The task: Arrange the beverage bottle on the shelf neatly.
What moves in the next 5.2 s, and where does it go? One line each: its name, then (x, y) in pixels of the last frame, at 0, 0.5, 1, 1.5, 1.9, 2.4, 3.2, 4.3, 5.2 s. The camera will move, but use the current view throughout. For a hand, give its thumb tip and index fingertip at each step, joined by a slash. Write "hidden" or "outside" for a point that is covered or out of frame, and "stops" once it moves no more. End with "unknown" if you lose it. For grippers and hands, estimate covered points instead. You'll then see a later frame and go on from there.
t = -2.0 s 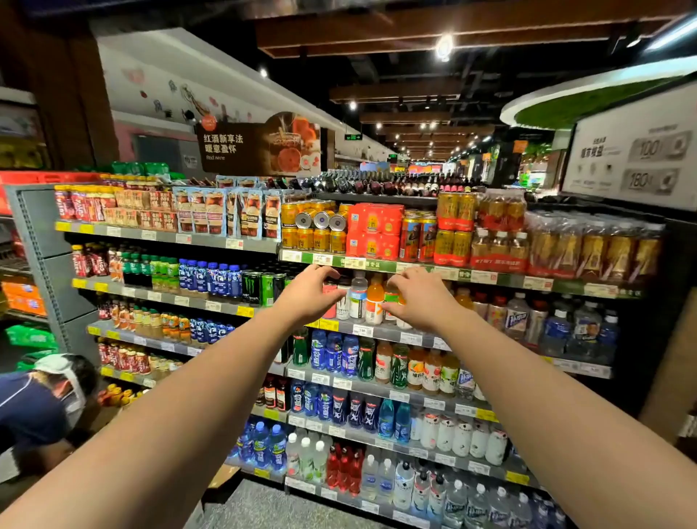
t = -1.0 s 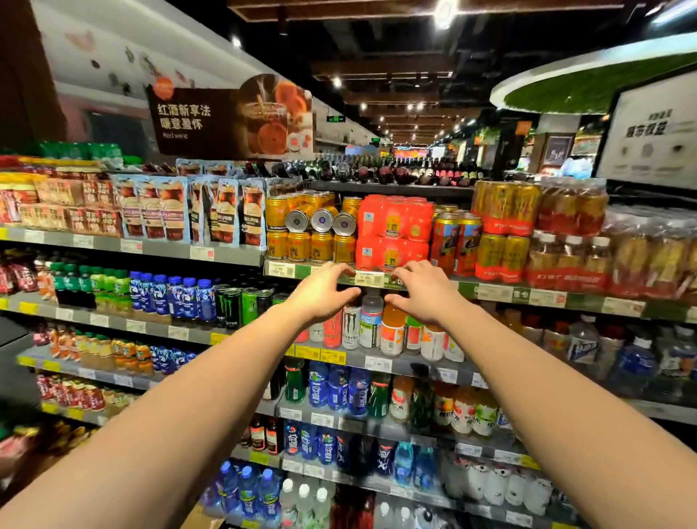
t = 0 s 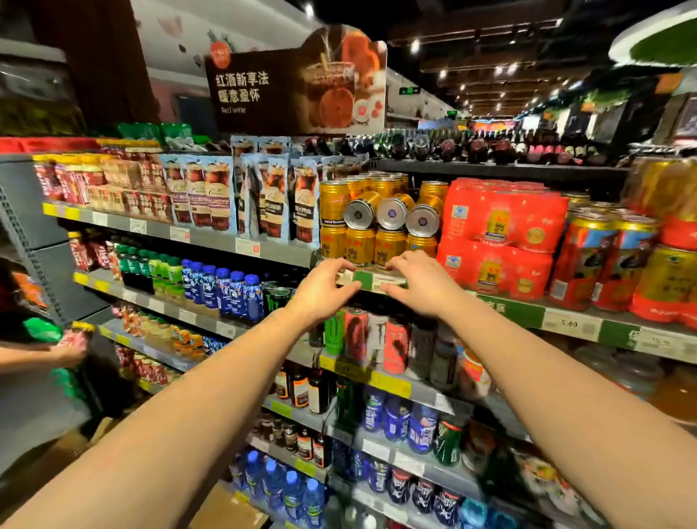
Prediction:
green Monster can: (298, 309) (298, 309) (298, 309) (298, 309) (298, 309) (303, 308) (298, 309) (254, 307) (255, 313)
black Monster can: (314, 310) (314, 310) (314, 310) (314, 310) (311, 311) (312, 315) (310, 318) (300, 308) (293, 308)
left hand: (360, 282)/(355, 269) (306, 310)/(302, 298) (277, 326)/(272, 315) (289, 317)/(283, 305) (293, 312)/(289, 295) (304, 313)/(304, 289) (299, 318)/(301, 290) (257, 309)/(246, 293) (258, 311)/(252, 298)
right hand: (381, 286)/(386, 263) (322, 313)/(328, 300) (289, 331)/(306, 315) (294, 313)/(314, 300) (299, 312)/(313, 294) (302, 309)/(321, 290) (306, 325)/(318, 294) (292, 308)/(313, 289) (287, 308)/(311, 291)

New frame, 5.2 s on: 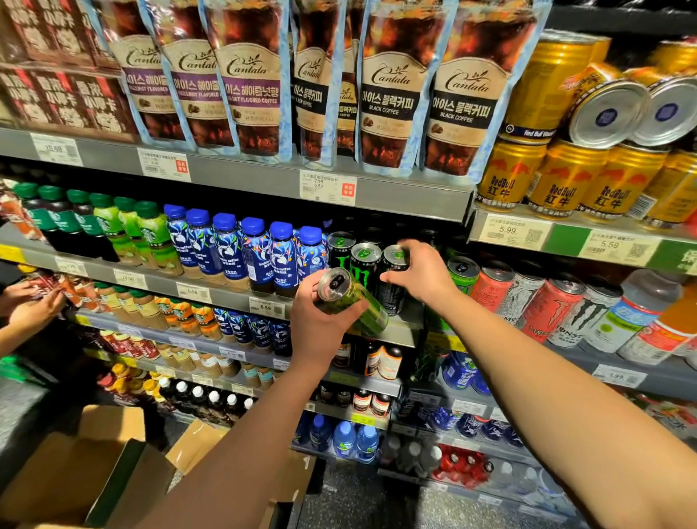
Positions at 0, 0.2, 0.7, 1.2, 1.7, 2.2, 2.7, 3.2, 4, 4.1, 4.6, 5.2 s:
green Monster can: (353, 301) (359, 300) (409, 296) (428, 287) (428, 285) stops
pink Monster can: (491, 287) (491, 287) (491, 287) (491, 287) (491, 287) (491, 287) (491, 287) (491, 287) (501, 300) (503, 298) (492, 298) (508, 316)
white Monster can: (519, 296) (519, 296) (519, 296) (519, 296) (519, 296) (519, 296) (519, 296) (518, 301) (526, 305) (526, 306) (526, 303) (532, 305)
left hand: (367, 301)/(335, 275) (374, 300)/(345, 274) (428, 298)/(402, 269) (446, 292)/(416, 261) (447, 288)/(412, 261) (446, 280)/(409, 251) (441, 278)/(408, 250) (443, 284)/(410, 255) (510, 298)/(490, 265) (516, 295)/(488, 265) (504, 308)/(476, 268) (526, 323)/(495, 292)
right hand: (379, 277)/(402, 243) (377, 276)/(399, 242) (446, 268)/(435, 252) (503, 285)/(492, 274) (507, 284)/(501, 266) (506, 283)/(500, 267) (519, 286)/(524, 271) (524, 288)/(540, 282) (519, 289)/(540, 288) (519, 292)/(540, 287) (521, 310)/(527, 271) (519, 309)/(529, 268)

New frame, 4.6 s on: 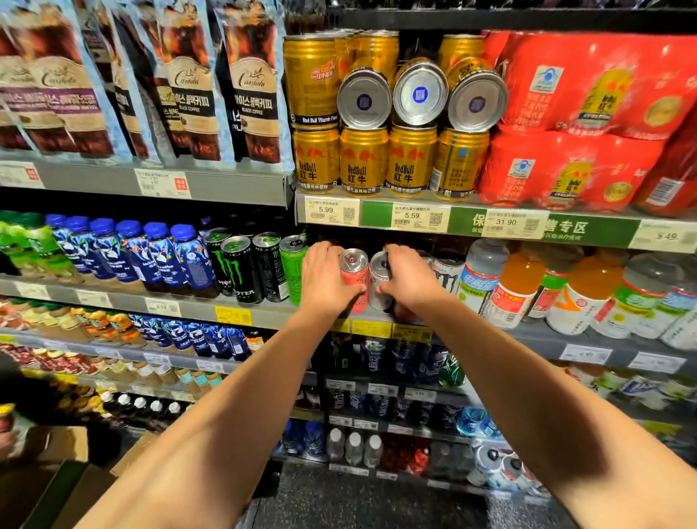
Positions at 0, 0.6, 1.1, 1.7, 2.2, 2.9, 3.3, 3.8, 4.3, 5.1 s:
pink Monster can: (354, 278) (344, 290) (311, 298) (346, 296) (377, 279) (389, 273) (387, 272) (387, 275) (386, 276) (392, 275)
white Monster can: (381, 279) (378, 280) (353, 277) (357, 260) (357, 266) (356, 274) stops
white Monster can: (446, 274) (446, 274) (446, 274) (446, 274) (445, 280) (442, 288) (444, 286) (445, 287) (454, 291) (476, 299)
left hand: (365, 286)/(340, 251) (363, 295)/(333, 268) (323, 300)/(291, 277) (358, 297)/(327, 272) (391, 279)/(356, 258) (403, 268)/(367, 247) (403, 271)/(368, 248) (402, 278)/(369, 254) (398, 281)/(370, 266) (436, 282)/(399, 257)
right hand: (379, 286)/(387, 251) (371, 285)/(382, 247) (344, 277)/(365, 243) (362, 272)/(369, 261) (430, 277)/(422, 263) (452, 280)/(458, 260) (444, 285)/(458, 278) (435, 292)/(461, 265) (443, 293)/(469, 268) (468, 298)/(501, 274)

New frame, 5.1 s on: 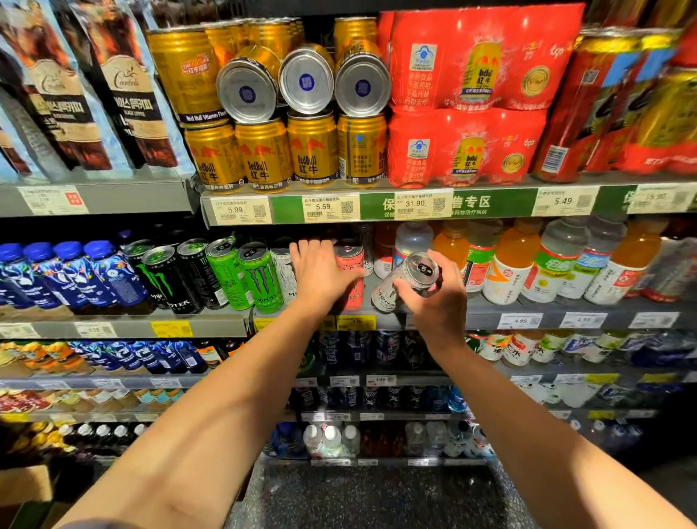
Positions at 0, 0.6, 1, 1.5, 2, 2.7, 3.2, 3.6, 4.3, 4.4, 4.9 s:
pink Monster can: (322, 268) (326, 267) (326, 267) (329, 263) (330, 266) (348, 273) (348, 279) stops
pink Monster can: (350, 274) (380, 271) stops
white Monster can: (404, 282) (430, 291) (430, 293) (422, 297) (422, 301) (418, 291) (343, 284) (316, 271) stops
left hand: (368, 270)/(332, 249) (398, 276)/(374, 248) (399, 270)/(368, 243) (354, 270)/(341, 260) (345, 274)/(324, 262) (363, 287)/(338, 268) (298, 285)/(288, 279) (292, 290)/(279, 282) (295, 284)/(280, 277) (295, 283)/(281, 277) (315, 287)/(300, 279)
right hand: (394, 282)/(424, 255) (424, 288)/(454, 265) (425, 288)/(452, 267) (414, 290)/(439, 270) (417, 296)/(439, 273) (414, 284)/(436, 262) (334, 286)/(350, 248) (306, 277)/(322, 240) (300, 263)/(323, 258) (301, 263)/(322, 258) (320, 277)/(335, 245)

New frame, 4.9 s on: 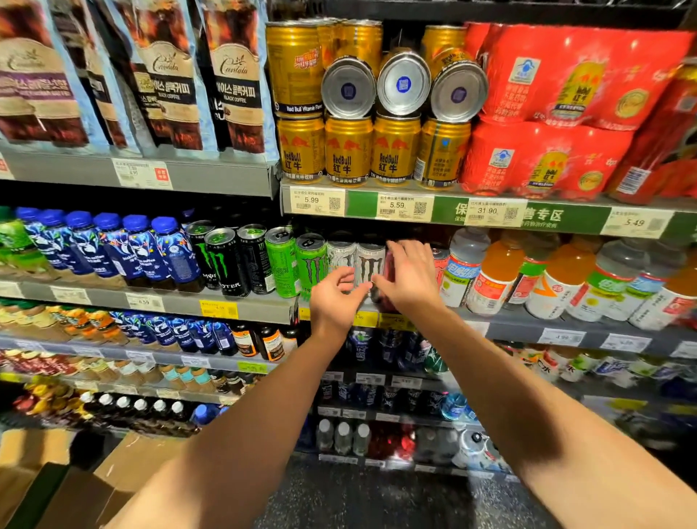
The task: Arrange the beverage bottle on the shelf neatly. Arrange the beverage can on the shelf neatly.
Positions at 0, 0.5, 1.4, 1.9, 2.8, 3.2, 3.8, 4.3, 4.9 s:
clear bottle with blue label: (462, 267) (462, 267) (470, 264) (484, 273) (507, 268) (508, 267) (510, 255) stops
orange drink bottle: (495, 275) (495, 275) (505, 272) (516, 278) (586, 297) (579, 296) (507, 288) (469, 267) (476, 266)
left hand: (369, 283)/(352, 273) (432, 309)/(416, 287) (488, 269)/(443, 240) (505, 280)/(468, 249) (528, 264)/(477, 247) (524, 261)/(473, 250) (452, 286)/(449, 280) (439, 295)/(438, 289) (482, 300)/(497, 296)
right hand: (374, 273)/(390, 244) (446, 303)/(464, 283) (495, 275)/(518, 252) (500, 283)/(524, 255) (572, 298)/(601, 277) (568, 299)/(585, 274) (489, 296)/(513, 268) (455, 269)/(485, 248) (492, 277)/(508, 255)

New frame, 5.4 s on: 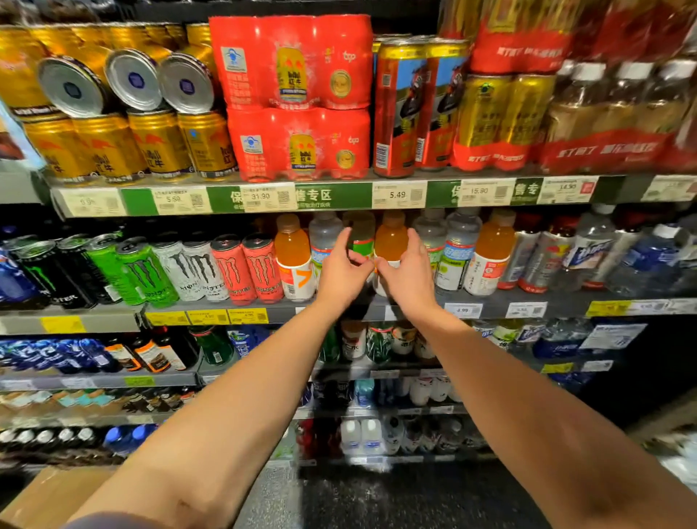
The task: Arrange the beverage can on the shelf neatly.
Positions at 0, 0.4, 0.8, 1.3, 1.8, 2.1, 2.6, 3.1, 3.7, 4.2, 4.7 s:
clear bottle with blue label: (325, 242) (325, 242) (325, 242) (329, 248) (338, 250) (323, 265) (281, 276) (263, 286) (302, 283) (370, 269) (387, 257)
orange drink bottle: (390, 249) (392, 250) (386, 256) (389, 254) (386, 261) (392, 266) (350, 262) (326, 253) (328, 245) stops
left hand: (370, 261)/(346, 228) (371, 253)/(354, 238) (357, 246)/(339, 225) (343, 252)/(308, 238) (355, 259)/(319, 241) (340, 269)/(307, 247) (294, 270)/(261, 255) (275, 283)/(244, 267) (315, 290)/(295, 263) (382, 267)/(355, 252) (403, 250)/(367, 239)
right hand: (378, 257)/(411, 228) (382, 254)/(406, 231) (373, 261)/(398, 239) (375, 256)/(403, 231) (372, 266)/(399, 239) (374, 268)/(402, 242) (336, 262)/(364, 237) (311, 252)/(340, 239) (355, 262)/(372, 251) (426, 265)/(435, 256) (454, 257)/(460, 247)

